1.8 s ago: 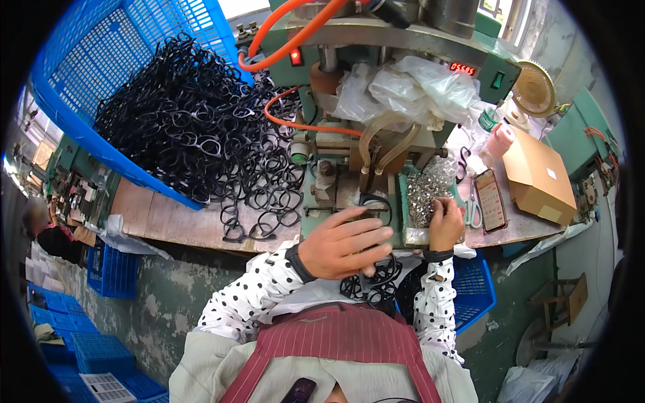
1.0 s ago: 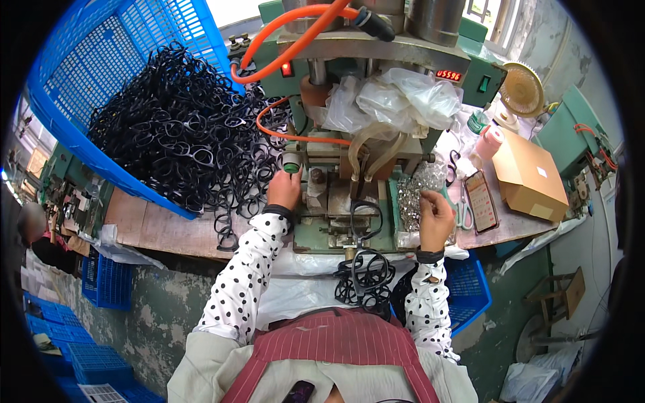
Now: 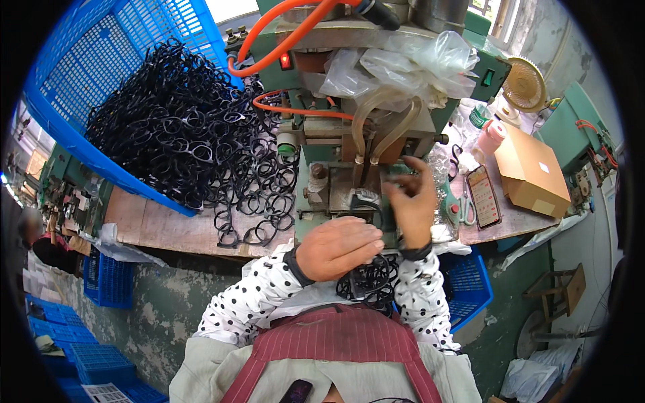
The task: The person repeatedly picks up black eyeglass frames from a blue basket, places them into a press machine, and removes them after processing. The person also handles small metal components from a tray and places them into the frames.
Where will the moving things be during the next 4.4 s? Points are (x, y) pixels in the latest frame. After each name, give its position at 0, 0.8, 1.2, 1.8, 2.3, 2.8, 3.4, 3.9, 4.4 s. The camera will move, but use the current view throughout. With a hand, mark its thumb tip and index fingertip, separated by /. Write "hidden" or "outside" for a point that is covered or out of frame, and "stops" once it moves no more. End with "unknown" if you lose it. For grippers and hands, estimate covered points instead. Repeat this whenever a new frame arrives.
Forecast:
black eyeglass frame: hidden hidden hidden (251, 173) (285, 196) (363, 228) (373, 239) stops
left hand: (366, 256)/(381, 245) (305, 199)/(300, 189) (272, 179)/(264, 185) (256, 167)/(252, 174) (277, 192)/(279, 178) (352, 251)/(370, 239) (360, 251)/(381, 240) (282, 188)/(273, 180) (272, 183)/(267, 181)
right hand: (384, 185)/(406, 159) (430, 199)/(431, 196) (435, 197)/(436, 194) (389, 199)/(389, 190) (360, 192)/(378, 166) (381, 187)/(398, 160) (428, 201)/(430, 200) (436, 200)/(439, 198) (426, 194)/(427, 190)

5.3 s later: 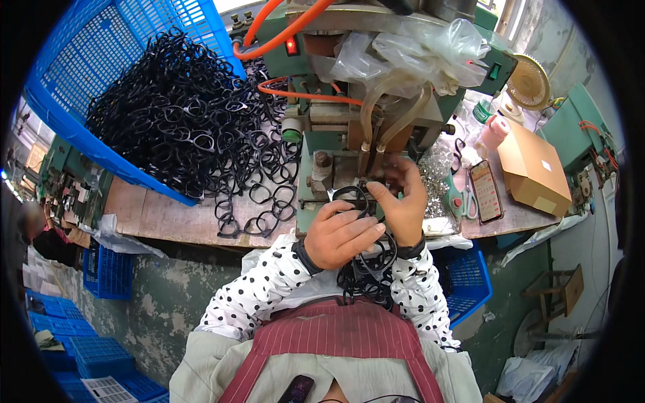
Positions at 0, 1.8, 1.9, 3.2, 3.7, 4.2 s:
black eyeglass frame: (350, 205) (381, 228) (381, 228) hidden hidden hidden
black eyeglass frame: hidden hidden hidden (359, 220) (374, 231) (374, 230)
left hand: (372, 245)/(382, 226) (309, 221)/(309, 211) (298, 214)/(297, 204) (368, 253)/(386, 241) (366, 246)/(392, 235) (323, 218)/(326, 200)
right hand: (370, 184)/(389, 158) (444, 191)/(445, 189) (444, 191)/(445, 188) (366, 178)/(389, 153) (434, 195)/(443, 186) (441, 190)/(442, 191)

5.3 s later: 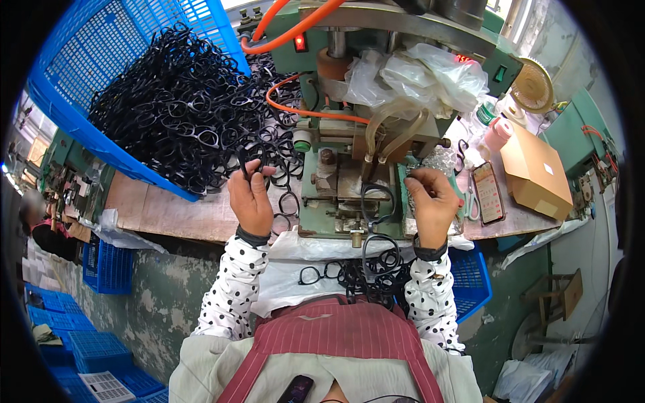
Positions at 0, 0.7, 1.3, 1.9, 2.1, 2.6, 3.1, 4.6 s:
black eyeglass frame: (252, 161) (308, 146) (377, 230) (380, 229) (380, 229) (380, 229) (380, 229) hidden
black eyeglass frame: hidden hidden (256, 192) (255, 197) (255, 198) (318, 201) (362, 218) (386, 228)
left hand: (258, 174)/(258, 164) (311, 162)/(318, 139) (368, 237)/(392, 229) (283, 200)/(287, 194) (258, 188)/(260, 187) (310, 194)/(307, 189) (370, 250)/(391, 238) (269, 210)/(261, 211)
right hand: (411, 182)/(414, 175) (372, 176)/(397, 155) (437, 204)/(445, 201) (444, 193)/(445, 191) (443, 193)/(444, 189) (405, 183)/(405, 173) (374, 180)/(395, 158) (445, 187)/(447, 184)

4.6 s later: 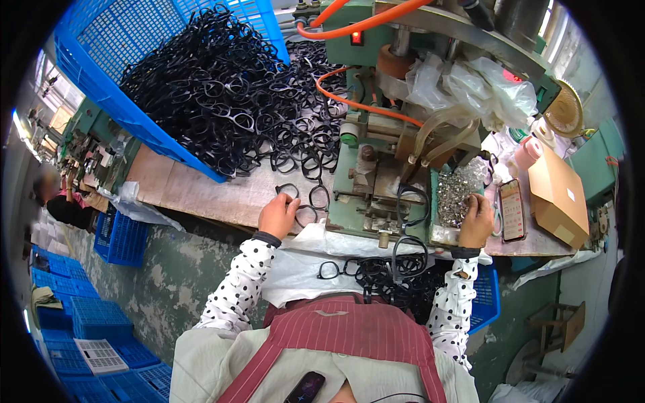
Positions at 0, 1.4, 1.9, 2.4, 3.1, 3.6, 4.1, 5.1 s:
black eyeglass frame: (296, 205) (352, 130) (406, 232) (402, 233) (402, 233) (406, 248) hidden hidden
black eyeglass frame: (319, 201) (319, 201) (319, 201) (319, 201) (308, 171) (396, 196) (362, 158) (407, 233)
left hand: (297, 200)/(288, 201) (364, 154)/(368, 137) (397, 238)/(424, 233) (366, 218)/(369, 204) (314, 170)/(313, 163) (402, 241)/(423, 229) (361, 163)/(372, 143) (398, 239)/(425, 233)
right hand: (472, 198)/(474, 196) (404, 178)/(428, 165) (467, 214)/(476, 208) (473, 205)/(474, 205) (471, 201)/(472, 198) (416, 188)/(423, 176) (405, 180)/(432, 157) (473, 200)/(482, 195)

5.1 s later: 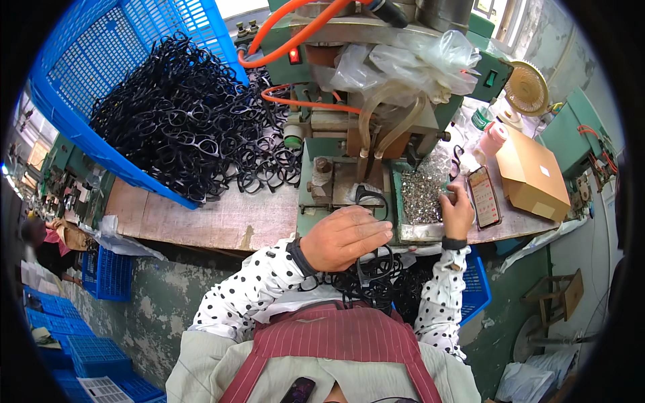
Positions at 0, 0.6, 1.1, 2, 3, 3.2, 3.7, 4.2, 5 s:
black eyeglass frame: hidden hidden hidden (276, 186) (365, 231) (373, 235) stops
black eyeglass frame: hidden hidden hidden hidden (259, 201) (259, 201) (259, 201) (262, 201) (284, 181)
left hand: (364, 243)/(388, 233) (305, 183)/(300, 164) (281, 176)/(270, 162) (271, 184)/(269, 164) (364, 245)/(378, 232) (368, 244)/(387, 235) (369, 262)/(379, 238) (264, 178)/(252, 190) (281, 182)/(278, 176)
right hand: (440, 193)/(448, 187) (436, 199)/(438, 201) (433, 198)/(436, 196) (385, 185)/(389, 177) (390, 178)/(416, 152) (438, 192)/(448, 184) (436, 196)/(439, 196) (439, 199)/(439, 195) (373, 192)/(382, 177)

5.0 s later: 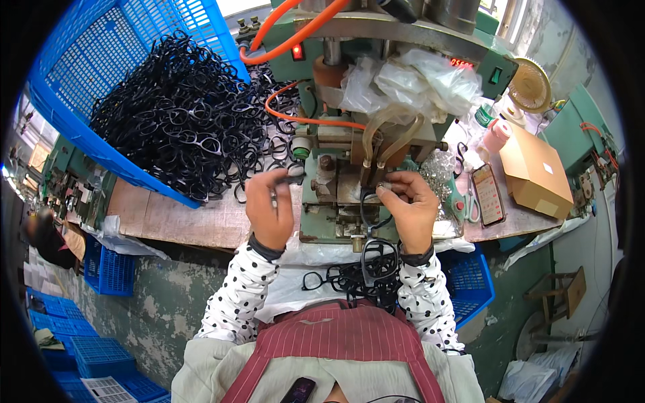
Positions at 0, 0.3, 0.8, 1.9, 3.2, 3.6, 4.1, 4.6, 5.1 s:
black eyeglass frame: (288, 179) (329, 232) (376, 234) (379, 234) hidden hidden hidden hidden hidden
black eyeglass frame: hidden hidden hidden (264, 173) (378, 234) stops
black eyeglass frame: hidden hidden hidden (278, 200) (278, 200) (278, 200) (278, 191) (336, 210) (359, 216)
left hand: (285, 180)/(282, 174) (341, 229)/(344, 211) (373, 245)/(388, 230) (267, 175)/(263, 177) (369, 247)/(394, 236) (365, 255)/(376, 234) (284, 190)/(274, 191) (319, 204)/(324, 187) (369, 249)/(386, 236)
right hand: (378, 190)/(387, 175) (368, 183)/(388, 157) (424, 194)/(431, 189) (428, 193)/(430, 189) (435, 203)/(441, 197) (438, 194)/(439, 194) (440, 196)/(440, 193) (423, 184)/(423, 180) (373, 184)/(392, 165)

